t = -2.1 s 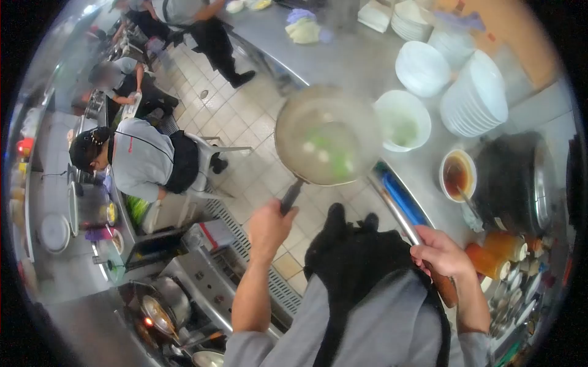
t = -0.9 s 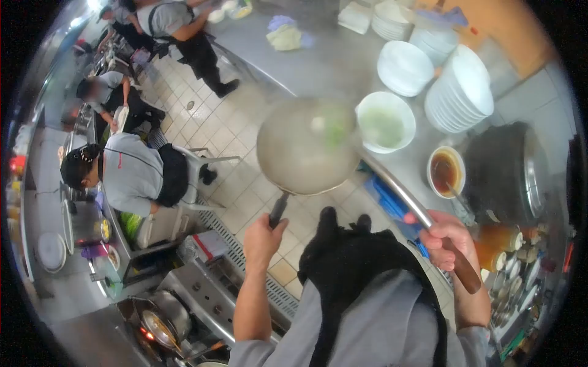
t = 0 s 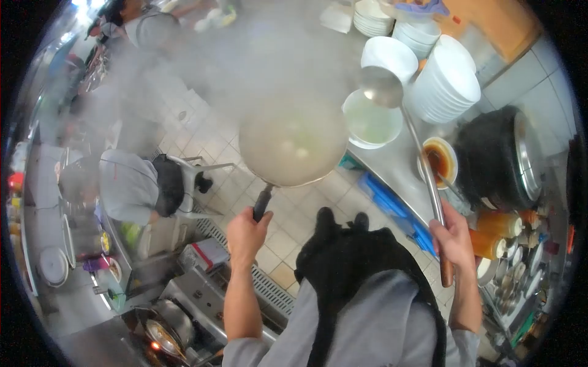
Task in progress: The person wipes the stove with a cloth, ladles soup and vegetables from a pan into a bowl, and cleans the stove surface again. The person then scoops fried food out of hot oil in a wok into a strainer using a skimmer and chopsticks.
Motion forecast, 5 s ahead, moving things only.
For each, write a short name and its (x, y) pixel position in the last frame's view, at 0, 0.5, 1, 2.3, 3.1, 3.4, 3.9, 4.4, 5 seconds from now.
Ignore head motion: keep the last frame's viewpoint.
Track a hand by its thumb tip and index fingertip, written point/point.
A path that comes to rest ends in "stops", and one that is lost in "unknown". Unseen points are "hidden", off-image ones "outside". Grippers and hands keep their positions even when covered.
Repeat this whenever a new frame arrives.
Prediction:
metal pan with black handle: (293, 139) (292, 143) (289, 139) (289, 139) (282, 128) (280, 128) (281, 136) (285, 136) (281, 130)
long steel ladle with wooden grip: (419, 156) (367, 164) (339, 185) (408, 171) (395, 163) (348, 158) (335, 194) (364, 180) (411, 161)
left hand: (271, 214)/(256, 222) (269, 219)/(255, 224) (269, 214)/(255, 220) (269, 213)/(256, 217) (262, 206)/(246, 212) (259, 206)/(245, 212) (263, 212)/(251, 217) (268, 210)/(254, 216) (261, 205)/(245, 213)
right hand: (432, 223)/(432, 198) (393, 218)/(394, 193) (371, 234)/(362, 223) (438, 222)/(422, 208) (414, 225)/(412, 200) (389, 225)/(383, 207) (380, 230)/(363, 223) (418, 235)/(395, 224) (429, 214)/(420, 201)

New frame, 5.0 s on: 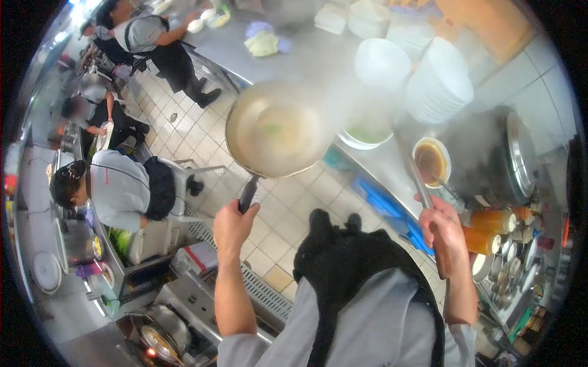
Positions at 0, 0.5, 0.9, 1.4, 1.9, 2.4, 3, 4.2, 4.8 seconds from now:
metal pan with black handle: (277, 130) (281, 126) (282, 128) (279, 128) (273, 129) (280, 125) (280, 124) (276, 148) (269, 148)
long steel ladle with wooden grip: (408, 161) (403, 151) (354, 157) (329, 186) (358, 174) (411, 163) (409, 149) (376, 160) (410, 156)
left hand: (258, 207)/(242, 215) (258, 207)/(241, 214) (258, 209)/(243, 214) (260, 205)/(244, 210) (258, 204)/(243, 210) (259, 201)/(242, 210) (252, 206)/(242, 208) (253, 222)/(244, 226) (253, 219)/(241, 228)
right hand: (427, 212)/(417, 199) (423, 225)/(420, 201) (387, 225)/(380, 202) (379, 234)/(362, 221) (418, 228)/(394, 219) (432, 218)/(421, 203) (425, 227)/(424, 200) (420, 229)/(399, 217) (412, 226)/(417, 203)

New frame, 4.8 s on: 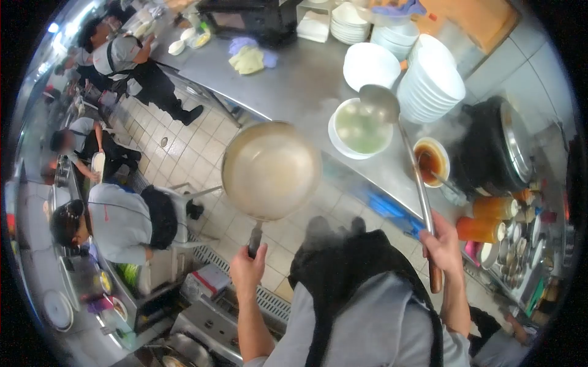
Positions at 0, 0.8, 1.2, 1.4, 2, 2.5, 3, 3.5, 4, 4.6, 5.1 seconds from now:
metal pan with black handle: (271, 172) (269, 163) (273, 172) (270, 179) (261, 204) (307, 317) outside outside outside outside hidden
long steel ladle with wooden grip: (413, 165) (347, 201) (363, 190) (392, 176) (387, 136) (290, 260) outside outside outside outside outside
left hand: (264, 246)/(253, 255) (261, 239)/(249, 248) (264, 242)/(254, 253) (263, 248)/(253, 259) (273, 278)/(266, 287) (363, 344)/(365, 349) outside outside outside outside outside
right hand: (422, 233)/(424, 209) (382, 250)/(372, 238) (413, 251)/(395, 240) (421, 245)/(409, 226) (413, 219)/(411, 193) (379, 275)/(355, 262) (392, 365)/(372, 366) outside outside outside outside

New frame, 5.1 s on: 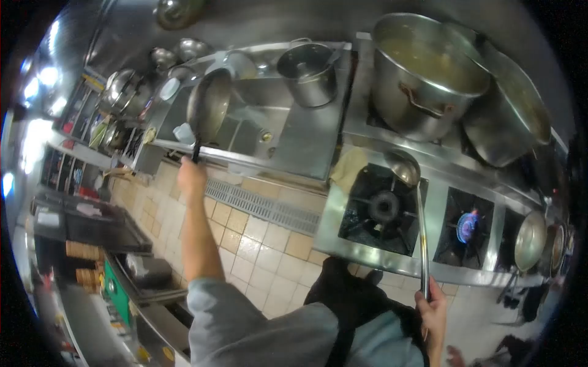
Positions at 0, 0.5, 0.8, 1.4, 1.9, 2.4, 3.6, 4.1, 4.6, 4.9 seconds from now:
metal pan with black handle: (210, 107) (297, 152) (377, 199) (387, 205) (382, 210) (383, 211) (382, 196) (395, 204) stops
long steel ladle with wooden grip: (422, 229) (452, 262) (464, 275) (412, 214) (333, 90) (299, 74) stops
left hand: (199, 164)/(189, 162) (276, 233)/(268, 235) (337, 264)/(330, 262) (330, 256)/(330, 246) (314, 250)/(322, 239) (313, 245)/(321, 234) (327, 250)/(329, 232) (386, 272)/(395, 255) (449, 295)/(441, 288) (449, 285)/(444, 282)
right hand: (419, 296)/(425, 276) (426, 319)/(434, 300) (433, 338)/(441, 320) (404, 295)/(411, 269) (321, 108)/(331, 98) (382, 170)/(385, 152) outside (430, 365)/(428, 359) (429, 362)/(427, 358) outside

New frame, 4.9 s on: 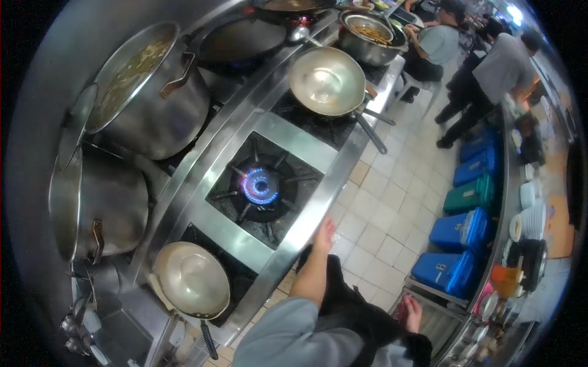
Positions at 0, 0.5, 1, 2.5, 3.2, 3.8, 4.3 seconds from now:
pale yellow cloth: (158, 290) (158, 290) (158, 290) (158, 286) (236, 288) (203, 215) (250, 122)
left hand: (327, 217)/(324, 217) (326, 217)/(326, 216) (323, 223)/(323, 221) (171, 298)/(156, 285) (241, 294)/(223, 284) (221, 218)/(205, 213) (254, 129)/(252, 118)
right hand: (407, 298)/(404, 297) (392, 302)/(389, 301) (388, 299)/(387, 297) (324, 325)/(326, 318) (374, 281)/(371, 278) (390, 247)/(387, 245) (389, 212)/(388, 212)

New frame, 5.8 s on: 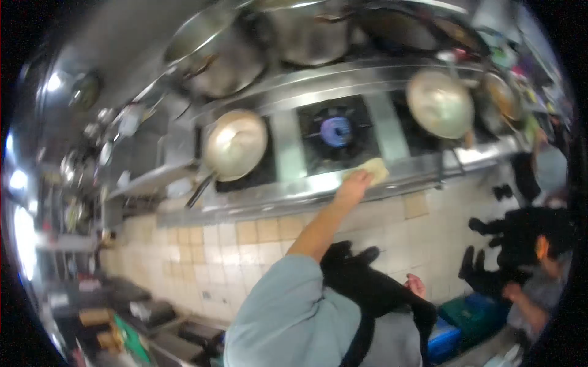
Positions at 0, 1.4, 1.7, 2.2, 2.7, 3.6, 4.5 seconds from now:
pale yellow cloth: (370, 172) (358, 141) (378, 89) (383, 99) (398, 183) (287, 160) (283, 172)
left hand: (361, 186)/(372, 175) (363, 141)/(363, 130) (383, 85)/(383, 75) (385, 99)/(388, 93) (394, 178)/(405, 178) (279, 180)/(271, 167) (331, 346)/(321, 346)
right hand: (411, 278)/(408, 276) (394, 253)/(392, 253) (402, 247)/(400, 247) (392, 242)/(392, 243) (404, 224)/(404, 225) (386, 241)/(386, 243) (371, 243)/(373, 241)

